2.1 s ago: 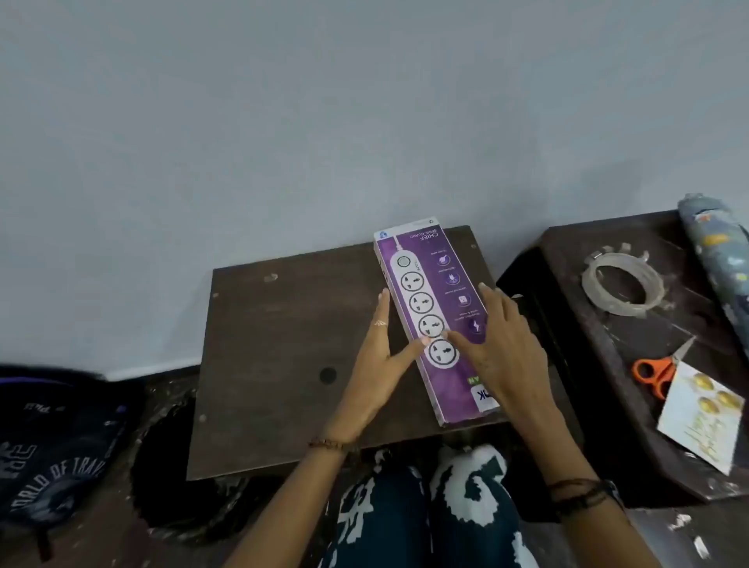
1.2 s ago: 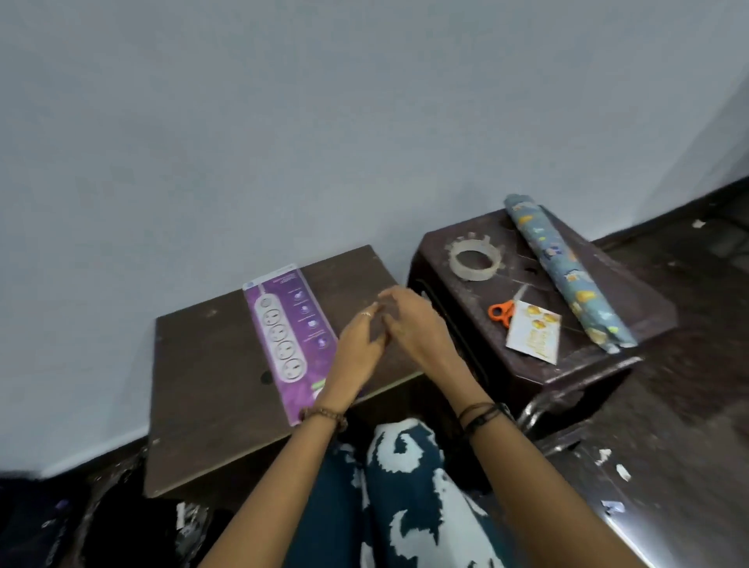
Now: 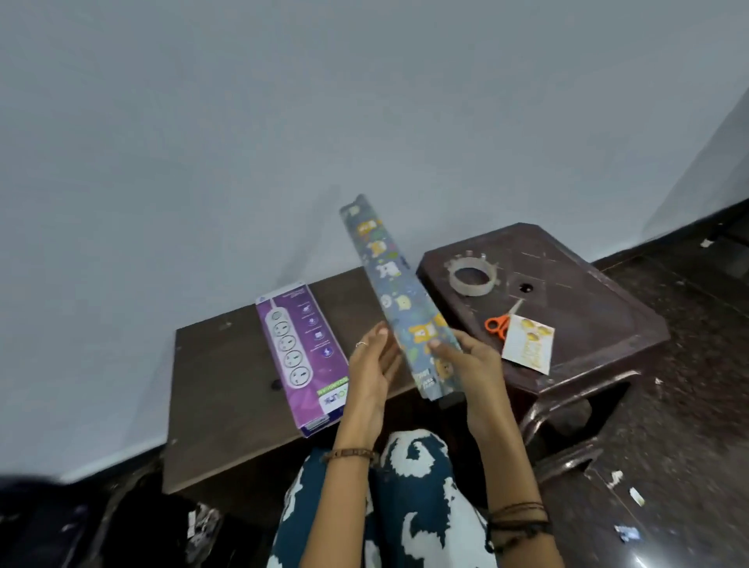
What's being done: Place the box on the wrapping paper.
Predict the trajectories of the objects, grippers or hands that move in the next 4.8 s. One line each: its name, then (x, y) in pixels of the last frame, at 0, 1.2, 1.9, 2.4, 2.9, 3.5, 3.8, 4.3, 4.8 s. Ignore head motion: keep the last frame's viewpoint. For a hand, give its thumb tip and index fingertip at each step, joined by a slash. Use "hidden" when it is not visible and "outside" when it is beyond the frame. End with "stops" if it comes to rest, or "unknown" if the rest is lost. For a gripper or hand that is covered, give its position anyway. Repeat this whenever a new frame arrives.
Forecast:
purple power strip box: (307, 356) (314, 289) (330, 344) (340, 346) (335, 360) (280, 365) (299, 409) (302, 362) (301, 353)
blue animal-print wrapping paper: (400, 295) (279, 361) (299, 351) (287, 360) (273, 371) (331, 429) (318, 357) (312, 415) (300, 408)
left hand: (387, 331)/(394, 323) (298, 375)/(277, 368) (287, 385)/(285, 371) unknown
right hand: (428, 343)/(425, 333) (318, 341)/(352, 310) (318, 373)/(323, 370) (340, 366)/(341, 373) (325, 379)/(335, 384) (371, 380)/(337, 350) (384, 429)/(351, 390) (378, 375)/(346, 348) (328, 443)/(316, 397)

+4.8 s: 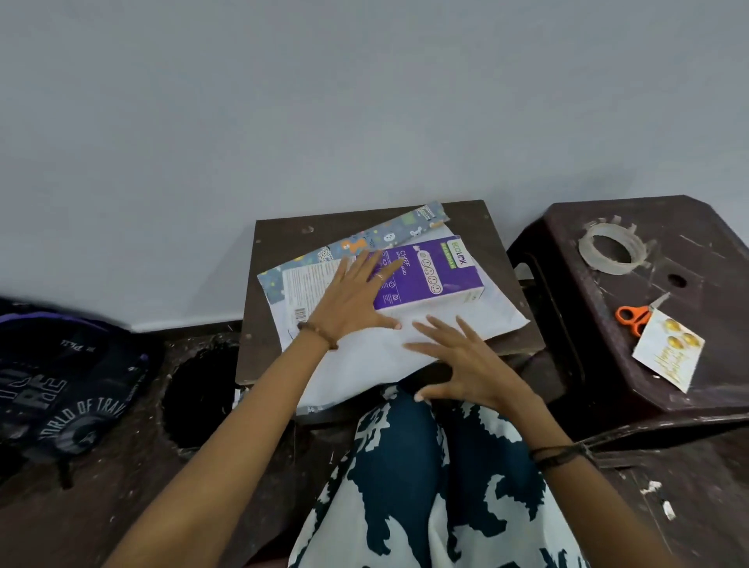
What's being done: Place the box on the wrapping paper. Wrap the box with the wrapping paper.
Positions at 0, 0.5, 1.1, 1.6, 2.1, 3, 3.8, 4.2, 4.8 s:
purple power strip box: (389, 285) (404, 306) (408, 363) (402, 367) (405, 355) (395, 274) (399, 287) (410, 309) (407, 315)
blue animal-print wrapping paper: (386, 345) (422, 357) (426, 421) (421, 409) (423, 400) (404, 364) stops
left hand: (400, 319)/(392, 256) (414, 341)/(412, 279) (413, 402)/(423, 330) (417, 410)/(419, 333) (421, 398)/(416, 324) (401, 245)/(391, 240) (386, 312)/(394, 268) (382, 342)/(397, 309) (381, 336)/(382, 309)
right hand: (414, 391)/(402, 337) (452, 409)/(444, 412) (470, 359)/(468, 337) (422, 310)/(404, 290) (408, 292)/(393, 256) (416, 310)/(425, 276) (420, 311)/(429, 281) (412, 319)/(417, 277) (418, 325)/(412, 298)

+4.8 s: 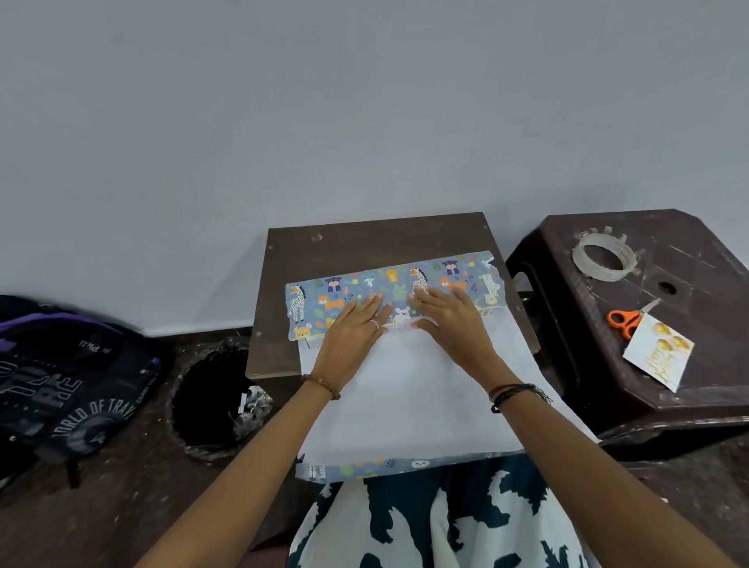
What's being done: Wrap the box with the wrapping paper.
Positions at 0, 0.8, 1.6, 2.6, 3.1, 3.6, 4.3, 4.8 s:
blue animal-print wrapping paper: (404, 363) (408, 365) (417, 359) (406, 351) stops
left hand: (383, 336)/(385, 310) (386, 320)/(389, 318) (382, 331)/(393, 318) (388, 309)/(388, 308) (381, 317)/(387, 311) (389, 319)/(388, 319) (377, 362)/(393, 343) (389, 373)/(398, 353)
right hand: (419, 326)/(414, 301) (429, 325)/(423, 310) (452, 326)/(485, 281) (462, 348)/(456, 318) (461, 366)/(456, 345) (461, 351)/(457, 331) (415, 307)/(402, 287) (418, 312)/(399, 287)

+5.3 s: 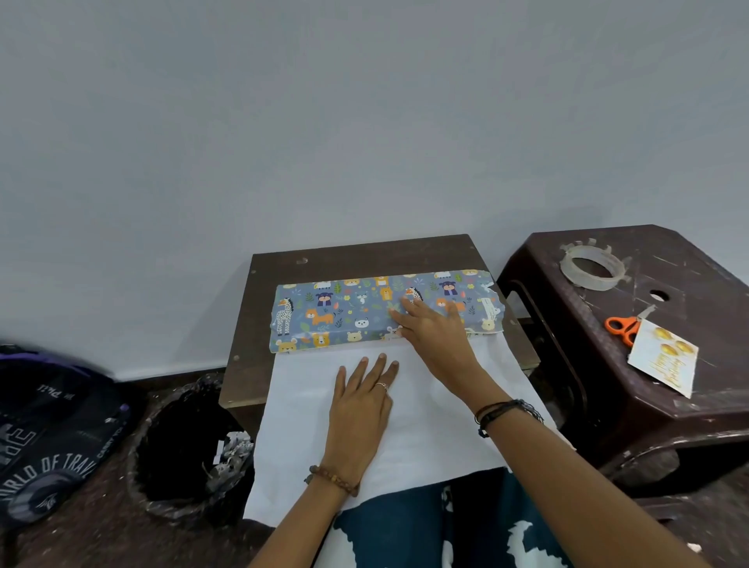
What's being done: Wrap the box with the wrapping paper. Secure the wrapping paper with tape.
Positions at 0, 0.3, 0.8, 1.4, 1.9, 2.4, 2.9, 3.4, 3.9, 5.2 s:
blue animal-print wrapping paper: (400, 375) (402, 374) (401, 374) (400, 372) (393, 374) (363, 379) (338, 367) stops
clear tape roll: (592, 266) (592, 266) (592, 266) (592, 266) (592, 266) (592, 266) (592, 266) (591, 259) (501, 265) (489, 281)
orange-handled scissors: (628, 324) (628, 324) (628, 324) (628, 324) (628, 324) (628, 324) (628, 324) (628, 324) (628, 324) (572, 322)
left hand: (382, 392)/(390, 370) (382, 394)/(391, 372) (381, 397)/(390, 376) (390, 372)/(393, 356) (379, 342)/(383, 314) (356, 345)/(357, 321) (499, 297)/(497, 277) (538, 301)/(544, 272) (483, 296)/(469, 300) (545, 331)/(553, 307)
right hand: (407, 325)/(392, 302) (408, 327)/(392, 303) (407, 331)/(392, 306) (408, 342)/(395, 319) (440, 326)/(443, 306) (419, 331)/(420, 306) (504, 293)/(496, 283) (568, 269)/(582, 272) (497, 278)/(497, 271) (554, 335)/(559, 332)

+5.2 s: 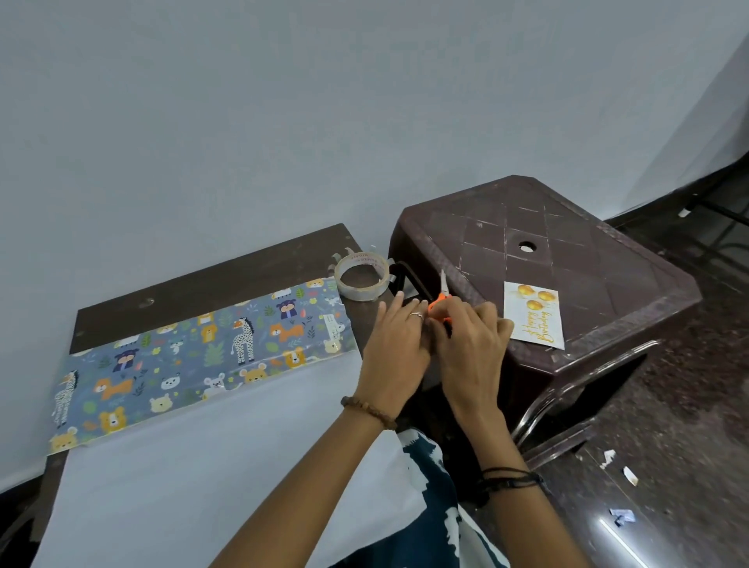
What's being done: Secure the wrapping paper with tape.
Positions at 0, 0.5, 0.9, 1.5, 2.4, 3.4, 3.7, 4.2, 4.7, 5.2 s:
blue animal-print wrapping paper: (222, 422) (226, 424) (229, 429) (238, 433) (257, 428) (260, 424) (262, 419) (260, 417) stops
orange-handled scissors: (441, 305) (376, 332) (357, 353) stops
left hand: (422, 319)/(427, 288) (331, 346)/(342, 319) (274, 349)/(274, 329) (274, 341)/(276, 334) (238, 381)/(227, 350) (245, 430)/(248, 397) (204, 436)/(190, 417) (169, 444)/(143, 449) (170, 443)/(146, 445) (170, 442)/(143, 439)
right hand: (433, 319)/(435, 315) (371, 363)/(373, 362) (361, 290)/(359, 275) (364, 313)/(360, 315) (318, 310)/(326, 306) (235, 381)/(213, 362) (233, 373)/(210, 356) (238, 373)/(202, 352) (240, 377)/(195, 354) (233, 379)/(200, 355)

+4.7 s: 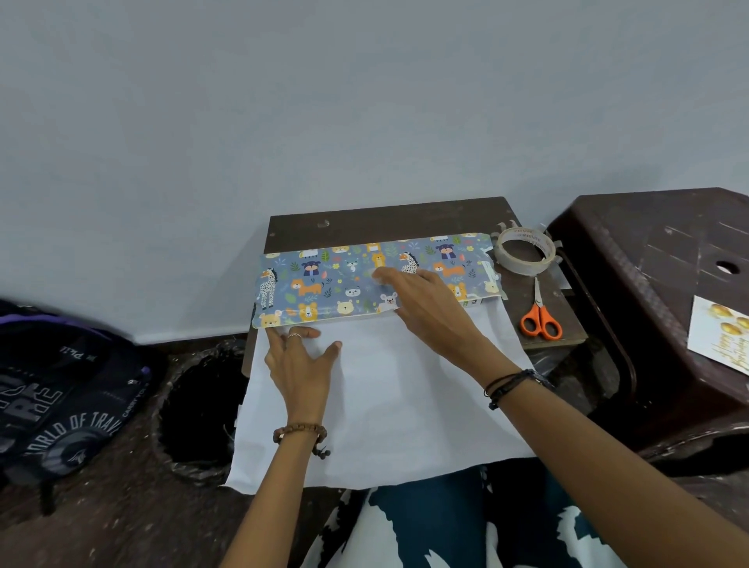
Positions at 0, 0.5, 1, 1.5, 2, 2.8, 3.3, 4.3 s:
left hand: (338, 340)/(320, 335) (337, 340)/(316, 331) (334, 342)/(315, 331) (338, 343)/(310, 317) (321, 394)/(334, 339) (378, 271)/(378, 260) (369, 305)/(377, 259) (369, 305)/(379, 257)
right hand: (402, 307)/(379, 275) (397, 306)/(381, 277) (393, 300)/(380, 264) (388, 299)/(375, 257) (387, 292)/(373, 252) (389, 305)/(386, 260) (386, 306)/(385, 278) (388, 303)/(396, 307)

